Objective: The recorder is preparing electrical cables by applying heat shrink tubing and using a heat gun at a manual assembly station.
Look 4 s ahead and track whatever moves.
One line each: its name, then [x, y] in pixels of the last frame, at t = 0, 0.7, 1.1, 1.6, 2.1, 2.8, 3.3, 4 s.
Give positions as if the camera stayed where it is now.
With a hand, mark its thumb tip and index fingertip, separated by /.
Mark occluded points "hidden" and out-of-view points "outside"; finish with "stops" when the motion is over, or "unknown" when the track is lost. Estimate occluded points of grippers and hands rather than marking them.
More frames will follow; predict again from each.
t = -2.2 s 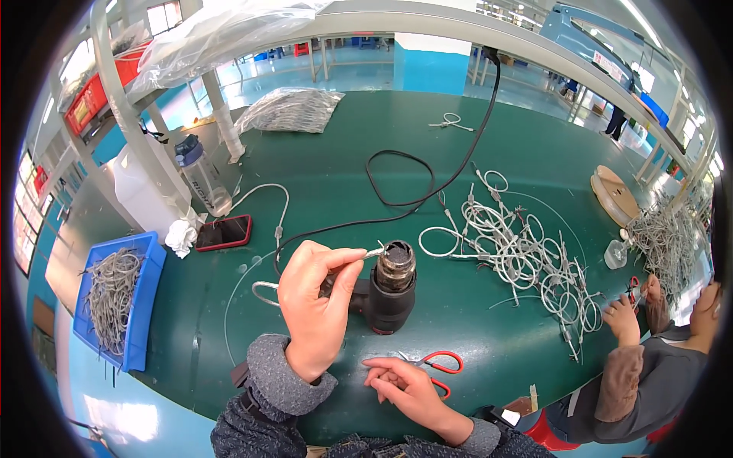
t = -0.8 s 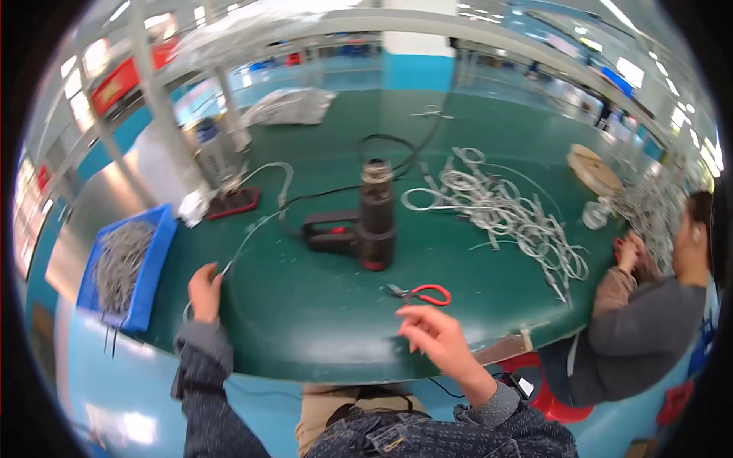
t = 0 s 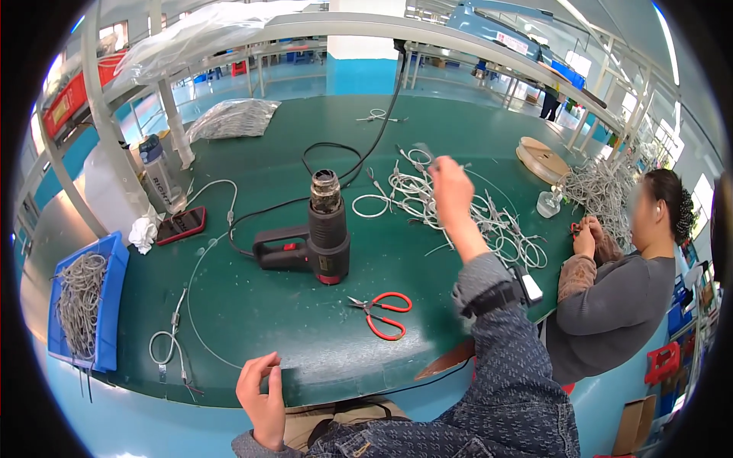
looped grey cable with connector: [424, 161] [330, 421] [355, 411] [326, 421] [319, 419] [319, 423] [318, 420] [323, 414]
left hand: [274, 371]/[274, 358] [287, 370]/[301, 358] [277, 387]/[279, 381] [288, 373]/[286, 363] [297, 388]/[292, 377] [299, 383]/[277, 365] [293, 381]/[281, 366] [295, 381]/[282, 376]
right hand: [433, 171]/[436, 166] [369, 400]/[351, 389] [360, 349]/[336, 350] [309, 392]/[298, 398] [306, 393]/[307, 392] [305, 387]/[302, 398] [305, 385]/[302, 394] [308, 383]/[300, 388]

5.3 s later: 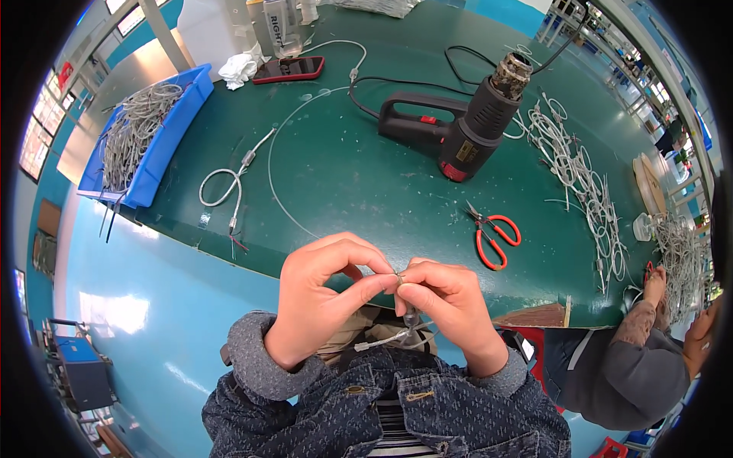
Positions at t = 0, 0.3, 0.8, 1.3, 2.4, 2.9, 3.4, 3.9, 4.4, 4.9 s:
looped grey cable with connector: [411, 325] [424, 342] [424, 347] [418, 342] [408, 335] [420, 354] [416, 340] [409, 347] [410, 344] [404, 336]
left hand: [386, 281]/[381, 273] [390, 288]/[386, 283] [388, 297]/[387, 291] [395, 298]/[385, 283] [395, 313]/[382, 300] [410, 309]/[397, 300] [404, 303]/[396, 296] [395, 295]/[400, 283] [394, 287]/[393, 278] [388, 286]/[380, 273]
right hand: [403, 287]/[391, 287] [405, 295]/[394, 310] [405, 295]/[394, 313] [407, 289]/[390, 302] [406, 306]/[401, 319] [420, 300]/[416, 317] [419, 297]/[409, 308] [416, 287]/[404, 305] [413, 284]/[399, 304] [408, 294]/[397, 300]

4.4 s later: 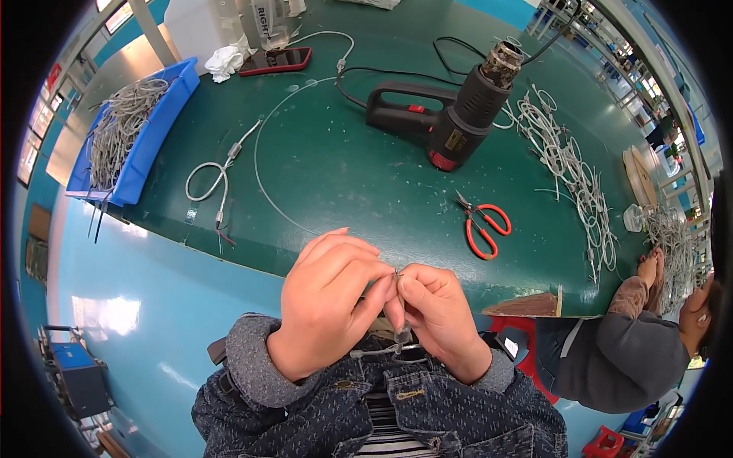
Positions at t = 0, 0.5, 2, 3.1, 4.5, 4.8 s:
looped grey cable with connector: [402, 337] [396, 328] [365, 311] [396, 340] stops
left hand: [385, 278]/[382, 269] [378, 278]/[370, 264] [358, 310]/[355, 296] [370, 321]/[368, 305] [372, 312]/[372, 301] [374, 321]/[371, 312]
right hand: [403, 275]/[389, 296] [399, 285]/[387, 292] [374, 310]/[370, 309] [382, 323]/[384, 322] [383, 316]/[385, 316] [382, 327]/[386, 326]

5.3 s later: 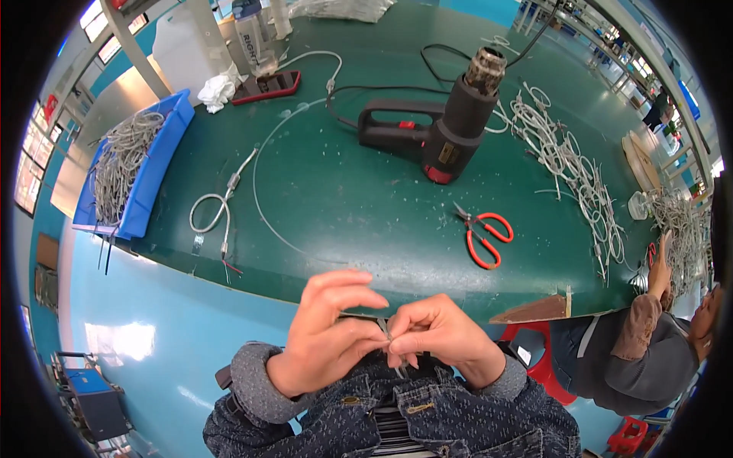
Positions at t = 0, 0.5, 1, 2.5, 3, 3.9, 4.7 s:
looped grey cable with connector: [393, 355] [395, 351] [397, 351] [412, 326] [410, 331] [424, 329] [406, 324]
left hand: [382, 341]/[377, 336] [387, 328]/[383, 321] [392, 322]/[390, 311] [389, 259]/[397, 234] [387, 269]/[394, 257] [381, 259]/[377, 248] [391, 289]/[390, 276]
right hand: [391, 341]/[391, 348] [397, 326]/[398, 324] [400, 324]/[404, 320] [429, 237]/[421, 278] [419, 247]/[412, 289] [409, 267]/[392, 290] [399, 273]/[394, 290]

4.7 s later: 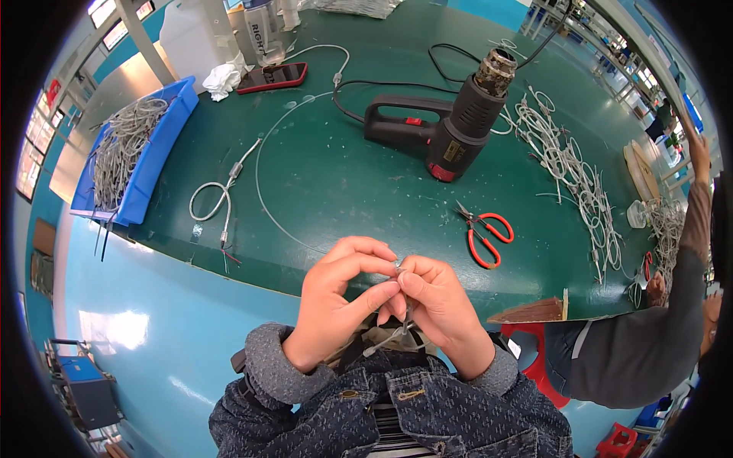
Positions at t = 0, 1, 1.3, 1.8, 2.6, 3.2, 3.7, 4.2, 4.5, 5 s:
looped grey cable with connector: [407, 323] [366, 330] [367, 333] [365, 328] [303, 333] [289, 328] [299, 303] [299, 304] [316, 312] [352, 313]
red-handled scissors: [482, 230] [482, 230] [482, 230] [482, 230] [482, 230] [482, 230] [478, 244] [504, 252] [450, 282] [403, 296]
long clear heat shrink tubing: [255, 176] [255, 176] [255, 176] [255, 176] [255, 176] [255, 176] [261, 154] [262, 161] [265, 166] [291, 160]
left hand: [393, 288]/[392, 275] [384, 292]/[385, 285] [384, 291]/[391, 289] [382, 288]/[388, 285] [279, 281]/[289, 280] [279, 277]/[284, 272] [323, 259]/[323, 247] [328, 260]/[324, 254] [342, 253]/[339, 249] [371, 260]/[376, 256]
right hand: [401, 272]/[395, 289] [399, 280]/[406, 273] [402, 278]/[408, 273] [402, 271]/[402, 267] [491, 202]/[489, 193] [449, 236]/[444, 225] [500, 259]/[494, 232] [503, 255]/[509, 229] [443, 286]/[453, 260] [382, 306]/[399, 276]

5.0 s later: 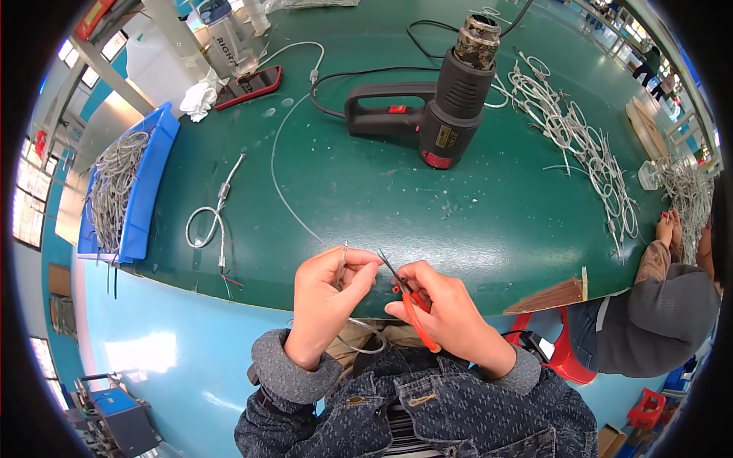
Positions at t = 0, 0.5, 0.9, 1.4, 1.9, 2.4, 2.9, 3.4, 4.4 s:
looped grey cable with connector: [357, 325] [359, 323] [359, 321] [362, 314] [360, 310] [361, 312] [359, 311] [358, 312] [351, 324]
red-handled scissors: [410, 300] [413, 296] [411, 296] [413, 288] [414, 287] [409, 286] [408, 285] [415, 278] [480, 233]
left hand: [370, 267]/[375, 262] [374, 266]/[379, 261] [375, 266]/[380, 261] [378, 259]/[382, 256] [379, 253]/[383, 251] [380, 255]/[380, 256] [378, 255]/[378, 258] [368, 254]/[366, 247] [372, 259]/[375, 260]
right hand: [389, 313]/[404, 278] [393, 306]/[403, 279] [392, 305]/[403, 278] [397, 297]/[409, 272] [397, 296]/[414, 266] [393, 295]/[409, 266] [392, 292]/[410, 268] [417, 282]/[422, 259] [486, 242]/[482, 219]

